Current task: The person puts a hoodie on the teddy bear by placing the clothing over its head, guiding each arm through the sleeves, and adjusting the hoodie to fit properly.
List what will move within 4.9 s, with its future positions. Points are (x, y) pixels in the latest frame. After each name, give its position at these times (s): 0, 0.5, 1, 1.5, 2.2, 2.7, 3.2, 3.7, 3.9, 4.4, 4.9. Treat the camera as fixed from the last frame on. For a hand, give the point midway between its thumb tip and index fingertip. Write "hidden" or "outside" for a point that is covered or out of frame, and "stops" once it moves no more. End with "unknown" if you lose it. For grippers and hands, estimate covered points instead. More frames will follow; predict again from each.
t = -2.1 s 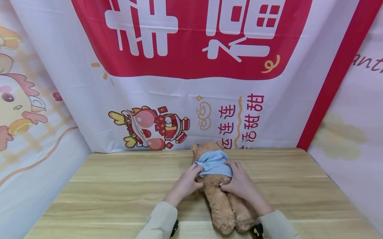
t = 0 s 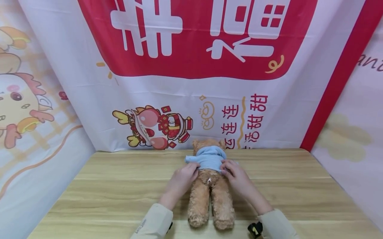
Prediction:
brown teddy bear: (209, 176) (210, 178) (209, 179) (209, 184) (209, 183) (208, 183) (210, 186) (211, 188) stops
light blue toy hoodie: (209, 159) (209, 162) stops
left hand: (196, 168) (197, 171) (198, 172) (202, 177) (205, 172) (203, 169) (205, 172) (210, 174) (212, 173) (212, 174) (209, 176)
right hand: (218, 171) (218, 172) (214, 172) (209, 187) (217, 175) (214, 177) (218, 175) (223, 170) (222, 171) (223, 179) (229, 172)

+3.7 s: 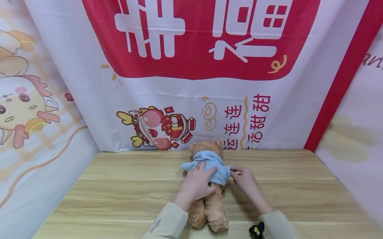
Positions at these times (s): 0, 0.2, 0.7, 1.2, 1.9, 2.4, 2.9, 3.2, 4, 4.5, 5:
brown teddy bear: (214, 189) (215, 191) (215, 191) (215, 190) (216, 191) (217, 190) (221, 193) stops
left hand: (212, 174) (214, 174) (215, 174) (212, 176) (217, 176) (213, 177) (221, 173) (219, 171) (219, 171) (217, 172) (218, 169)
right hand: (226, 170) (225, 171) (226, 180) (232, 172) (229, 182) (232, 169) (228, 172) (230, 170) (226, 173) (232, 166) (229, 171)

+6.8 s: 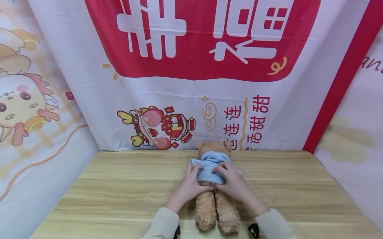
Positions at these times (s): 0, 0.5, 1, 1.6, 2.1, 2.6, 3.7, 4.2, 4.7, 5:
light blue toy hoodie: (210, 167) (211, 169) (216, 170) (215, 169) (216, 169) (216, 168) (214, 168) (214, 168) (216, 165) (218, 164)
left hand: (206, 174) (206, 175) (209, 175) (208, 175) (208, 174) (209, 173) (211, 170) (210, 170) (214, 166) (216, 165)
right hand: (210, 178) (210, 182) (217, 151) (214, 167) (226, 164) (226, 170) (223, 162) (223, 166) (222, 166) (225, 162)

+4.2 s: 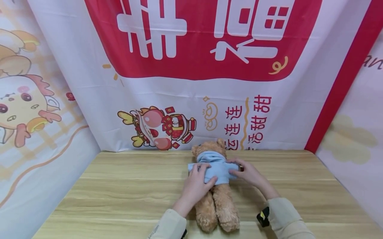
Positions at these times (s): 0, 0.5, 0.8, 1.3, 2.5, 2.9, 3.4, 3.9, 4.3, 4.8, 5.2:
brown teddy bear: (217, 187) (217, 185) (220, 184) (228, 183) (220, 181) (216, 175) (212, 171) (212, 172) (212, 173) (214, 172) (215, 174)
light blue toy hoodie: (215, 168) (217, 165) (220, 164) (222, 166) (218, 166) (213, 162) stops
left hand: (212, 170) (215, 166) (217, 166) (220, 167) (208, 160) (197, 158) (191, 163) (202, 167) (203, 169) (207, 170) (207, 171)
right hand: (224, 167) (224, 166) (226, 163) (227, 160) (219, 168) (224, 170) (223, 169) (220, 168) stops

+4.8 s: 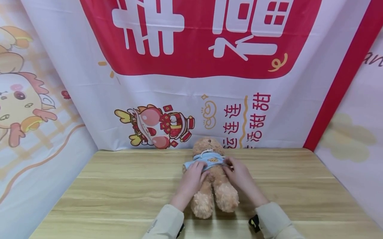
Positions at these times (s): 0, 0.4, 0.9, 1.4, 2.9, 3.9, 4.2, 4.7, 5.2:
brown teddy bear: (212, 171) (214, 172) (211, 174) (211, 175) (215, 178) (217, 181) stops
left hand: (206, 168) (205, 169) (202, 169) (202, 169) (208, 173) (215, 170) (217, 174) (216, 170) (215, 170)
right hand: (219, 164) (220, 164) (217, 165) (215, 167) (222, 169) (228, 162) (225, 164) (223, 164) (225, 168)

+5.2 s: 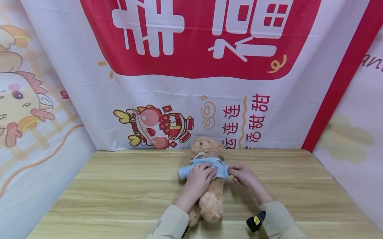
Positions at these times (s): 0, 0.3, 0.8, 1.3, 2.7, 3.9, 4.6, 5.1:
left hand: (214, 171) (215, 174) (215, 175) (216, 178) (218, 174) (217, 173) (194, 159) (189, 163)
right hand: (224, 169) (224, 175) (229, 177) (229, 168) (229, 169) (228, 162) stops

